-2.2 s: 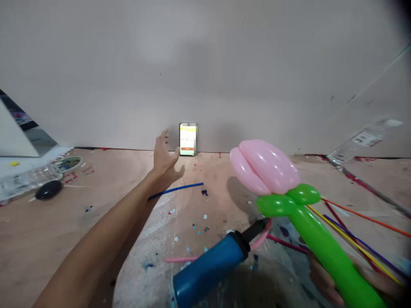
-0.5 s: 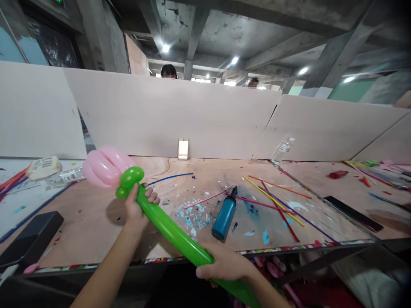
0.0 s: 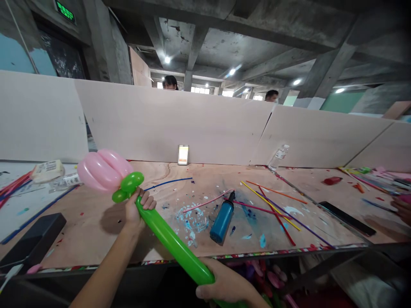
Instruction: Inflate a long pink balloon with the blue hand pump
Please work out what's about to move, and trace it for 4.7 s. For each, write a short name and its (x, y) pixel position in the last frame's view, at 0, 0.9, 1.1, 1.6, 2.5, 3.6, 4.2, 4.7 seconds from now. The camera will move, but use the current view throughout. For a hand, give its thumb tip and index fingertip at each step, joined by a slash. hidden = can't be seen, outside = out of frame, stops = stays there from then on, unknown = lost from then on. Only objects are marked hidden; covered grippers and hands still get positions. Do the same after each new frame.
pink and green balloon flower: (157, 227) (195, 211) (240, 177) (246, 186) (255, 199) (274, 186) (193, 207) (179, 198)
left hand: (143, 188)/(140, 197) (170, 204)/(175, 195) (176, 218)/(180, 208) (173, 210)/(174, 205) (171, 210)/(173, 212) (181, 208)/(183, 203) (170, 178)/(169, 179) (150, 178)/(148, 183)
right hand: (200, 299)/(190, 269) (229, 272)/(228, 248) (272, 228)/(273, 215) unknown

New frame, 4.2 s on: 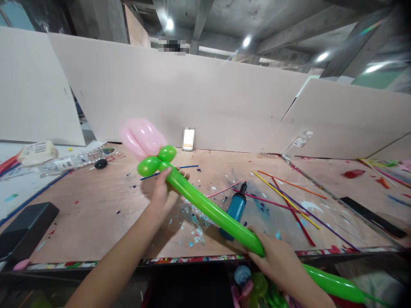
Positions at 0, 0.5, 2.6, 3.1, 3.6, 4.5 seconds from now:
pink and green balloon flower: (202, 204) (186, 193) hidden hidden (314, 189) (267, 196)
uninflated blue balloon: (180, 168) (180, 168) (175, 173) stops
left hand: (174, 168)/(174, 170) (149, 168)/(147, 174) (159, 177)/(162, 176) (158, 179)/(160, 178) (161, 177)/(163, 177) (163, 180)/(164, 179)
right hand: (252, 249)/(246, 231) (242, 247)/(237, 234) unknown

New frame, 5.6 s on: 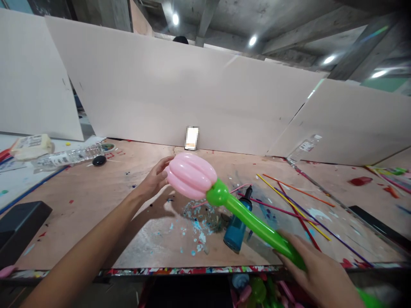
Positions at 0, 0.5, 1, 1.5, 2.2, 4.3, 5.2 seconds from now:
pink and green balloon flower: (244, 214) (248, 205) (257, 181) (269, 164) (268, 157) (256, 173) (218, 165)
left hand: (168, 172)/(175, 159) (174, 184)/(171, 154) (172, 181)/(156, 144) (170, 186)/(171, 169) (168, 188)/(170, 182) (163, 180)/(164, 180) (144, 153)/(151, 142)
right hand: (279, 253)/(275, 233) (282, 221)/(280, 206) (273, 194)/(285, 190) (277, 189)/(291, 186) (272, 186)/(276, 184) (253, 181)/(250, 186) (261, 194)/(258, 179)

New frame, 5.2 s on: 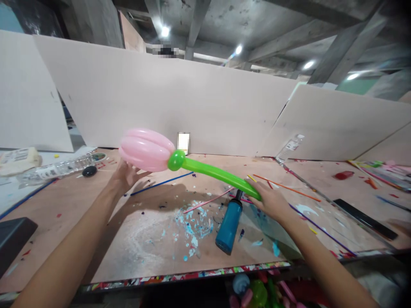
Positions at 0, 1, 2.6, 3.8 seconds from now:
pink and green balloon flower: (205, 169) (170, 162) (252, 182) (269, 209)
left hand: (132, 162)/(140, 150) (87, 160)/(96, 150) (166, 193)/(166, 190) (190, 199)/(183, 166)
right hand: (248, 194)/(245, 180) (264, 191)/(267, 185) (246, 169)/(239, 169) (227, 199)/(225, 191)

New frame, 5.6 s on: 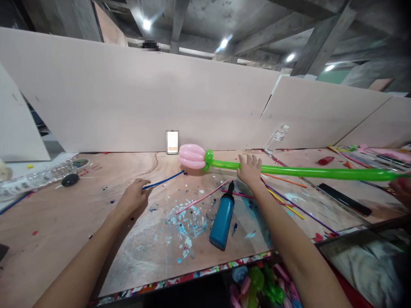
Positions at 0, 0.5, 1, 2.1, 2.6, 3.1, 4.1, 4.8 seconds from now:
pink and green balloon flower: (265, 169) (259, 174) (243, 173) (282, 151) (232, 188) (253, 185) hidden (265, 182)
uninflated blue balloon: (161, 181) (148, 189) (148, 189) (160, 180) (160, 183) (151, 187) (130, 197) (123, 199)
right hand: (238, 169)/(241, 156) (235, 174)/(233, 167) (236, 176)/(240, 168) (265, 162)/(270, 156) (228, 186)/(229, 177) (239, 181)/(241, 172) unknown

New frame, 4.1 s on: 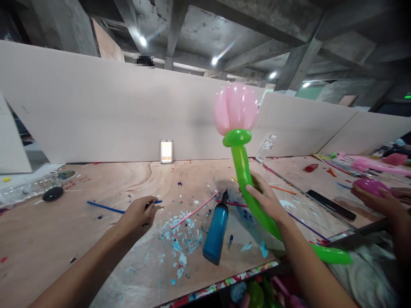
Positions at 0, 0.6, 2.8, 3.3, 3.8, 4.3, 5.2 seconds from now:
pink and green balloon flower: hidden (257, 191) hidden hidden hidden (253, 299) hidden
blue hand pump: (216, 230) (216, 230) (216, 230) (216, 230) (216, 230) (216, 230) (230, 204)
uninflated blue balloon: (121, 211) (112, 215) (109, 215) (111, 215) (113, 216) (116, 215) (149, 159)
uninflated pink balloon: (196, 210) (196, 210) (196, 210) (196, 210) (196, 210) (196, 210) (198, 192)
left hand: (156, 203)/(159, 202) (151, 212)/(152, 214) (149, 209)/(148, 209) (151, 209)/(151, 210) (152, 210)/(151, 211) (157, 214)/(159, 213) (152, 131)/(148, 123)

